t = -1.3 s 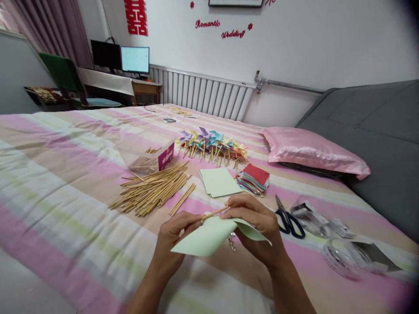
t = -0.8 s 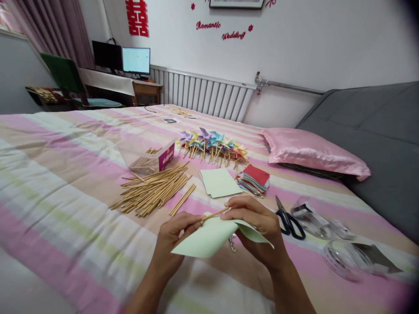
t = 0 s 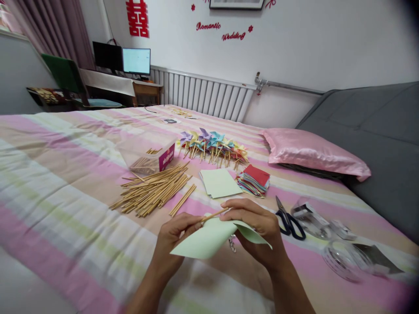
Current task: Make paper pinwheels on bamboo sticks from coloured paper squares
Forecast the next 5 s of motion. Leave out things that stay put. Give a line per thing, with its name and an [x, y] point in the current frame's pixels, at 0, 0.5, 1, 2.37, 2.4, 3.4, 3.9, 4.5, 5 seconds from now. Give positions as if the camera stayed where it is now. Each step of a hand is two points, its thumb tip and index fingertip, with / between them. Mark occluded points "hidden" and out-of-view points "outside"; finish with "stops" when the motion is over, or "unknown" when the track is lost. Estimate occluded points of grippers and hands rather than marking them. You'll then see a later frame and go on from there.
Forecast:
pale green paper pinwheel on a bamboo stick: [219, 234] [219, 235] [219, 237] [233, 207] [234, 207] [216, 185] [226, 191] [238, 200] [241, 203]
left hand: [203, 228]/[208, 220] [203, 226]/[207, 220] [200, 226]/[206, 219] [204, 226]/[210, 221] [205, 226]/[210, 221] [205, 220]/[208, 222] [210, 225]/[212, 228] [218, 231]/[218, 239] [220, 232]/[222, 237]
right hand: [227, 221]/[221, 220] [228, 221]/[221, 220] [228, 221]/[220, 224] [235, 208]/[240, 192] [236, 207]/[241, 190] [231, 213]/[222, 219] [268, 194]/[265, 183] [246, 198]/[249, 190] [244, 201]/[240, 195]

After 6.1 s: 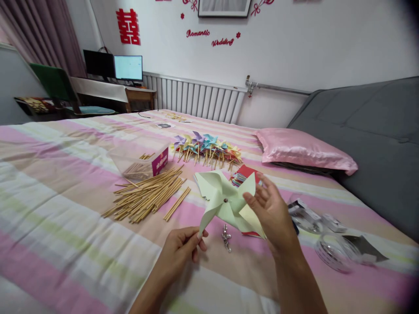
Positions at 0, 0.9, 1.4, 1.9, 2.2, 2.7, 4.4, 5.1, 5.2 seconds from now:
pale green paper pinwheel on a bamboo stick: [226, 201] [198, 184] [191, 181] [190, 182] [188, 181] [191, 180] hidden [227, 144] [227, 144]
left hand: [207, 233]/[210, 238] [196, 222]/[198, 224] [194, 222]/[196, 220] [198, 225]/[200, 237] [196, 221]/[200, 226] [184, 215]/[190, 219] unknown
right hand: [246, 191]/[256, 172] [264, 189]/[261, 191] [205, 236]/[202, 233] [196, 234]/[191, 237] [193, 233]/[188, 238] [173, 227]/[178, 230] unknown

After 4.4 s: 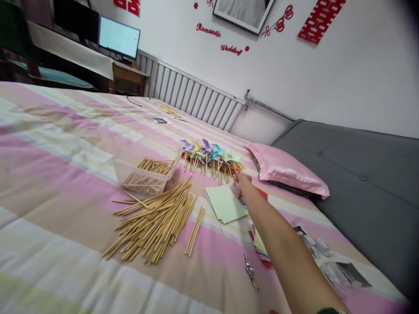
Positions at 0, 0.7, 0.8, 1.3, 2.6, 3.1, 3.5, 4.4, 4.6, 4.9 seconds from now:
pale yellow paper square with diagonal cuts: [259, 242] [259, 242] [259, 242] [254, 230] [254, 231] [259, 233] [259, 236] [270, 236] [281, 218] [237, 242]

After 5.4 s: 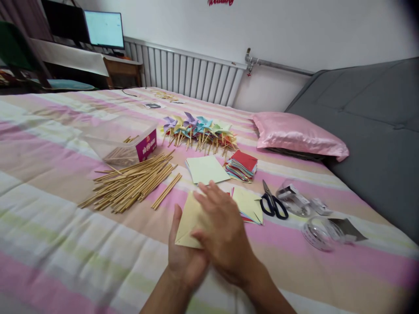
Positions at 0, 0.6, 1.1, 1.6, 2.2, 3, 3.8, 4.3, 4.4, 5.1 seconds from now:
pale yellow paper square with diagonal cuts: [198, 219] [206, 213] [215, 213] [217, 216] [208, 209] [215, 197] [207, 208] [209, 210] [211, 210] [216, 222]
left hand: [181, 208]/[203, 192] [177, 208]/[214, 192] [201, 207]/[215, 194] [202, 206]/[213, 199] [205, 208]/[206, 200] [208, 208]/[207, 202] [201, 205]/[202, 196] [201, 204]/[204, 195] [199, 204]/[204, 196] [216, 214]/[221, 218]
right hand: [191, 231]/[193, 196] [192, 216]/[203, 187] [220, 199]/[228, 179] [224, 201]/[222, 199] [242, 191]/[237, 184] [237, 196]/[236, 196] [231, 210]/[226, 208] [222, 219]/[219, 219] [225, 219]/[223, 221] [223, 221]/[230, 224]

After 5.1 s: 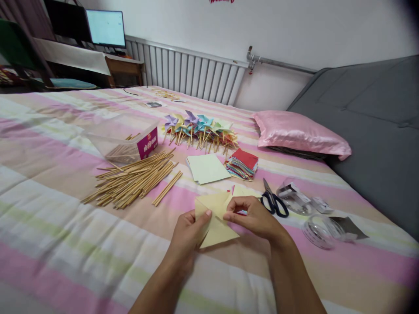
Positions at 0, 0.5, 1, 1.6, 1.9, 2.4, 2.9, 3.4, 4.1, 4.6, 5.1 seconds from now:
left hand: [216, 210]/[220, 214] [219, 215]/[221, 213] [219, 215]/[215, 209] [215, 211]/[211, 200] [212, 207]/[215, 205] [216, 211]/[215, 211] [216, 210]/[215, 209] [217, 212]/[214, 209] [220, 218]/[216, 216] [220, 217]/[217, 218] [220, 217]/[215, 214]
right hand: [223, 216]/[230, 220] [224, 218]/[231, 221] [222, 217]/[224, 207] [216, 208]/[216, 186] [221, 211]/[220, 188] [220, 214]/[218, 191] [219, 215]/[216, 192] [221, 210]/[218, 190] [223, 213]/[223, 217] [223, 214]/[223, 218] [223, 214]/[221, 213]

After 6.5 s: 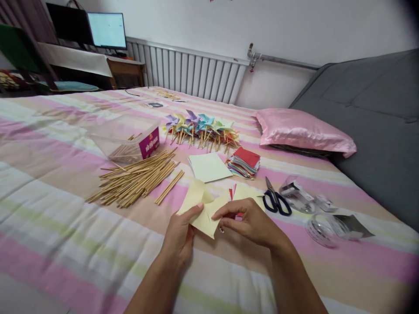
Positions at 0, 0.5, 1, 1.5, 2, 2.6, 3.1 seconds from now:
right hand: [222, 222]/[212, 220] [213, 209]/[212, 213] [213, 205]/[217, 209] [212, 204]/[221, 210] [213, 204]/[222, 209] [213, 204]/[222, 209] [210, 205]/[219, 201]

